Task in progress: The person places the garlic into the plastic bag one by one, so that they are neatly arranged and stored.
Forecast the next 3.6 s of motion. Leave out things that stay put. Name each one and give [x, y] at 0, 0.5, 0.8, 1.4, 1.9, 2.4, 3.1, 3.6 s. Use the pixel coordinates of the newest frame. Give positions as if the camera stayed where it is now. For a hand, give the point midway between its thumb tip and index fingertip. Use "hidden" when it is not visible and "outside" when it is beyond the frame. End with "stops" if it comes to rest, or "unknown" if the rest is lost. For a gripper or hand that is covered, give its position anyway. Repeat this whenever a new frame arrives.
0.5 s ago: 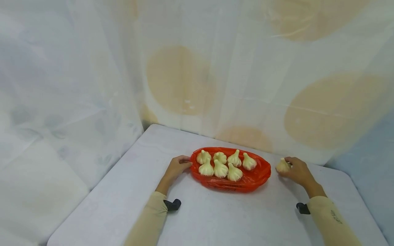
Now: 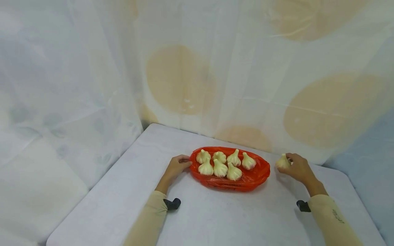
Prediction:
white garlic bulb: [283, 162] [280, 153] [273, 151] [258, 158] [252, 168] [252, 172] [249, 176] [248, 176]
right hand: [282, 162] [279, 154] [271, 152] [256, 159] [251, 168] [251, 174] [248, 176] [247, 176]

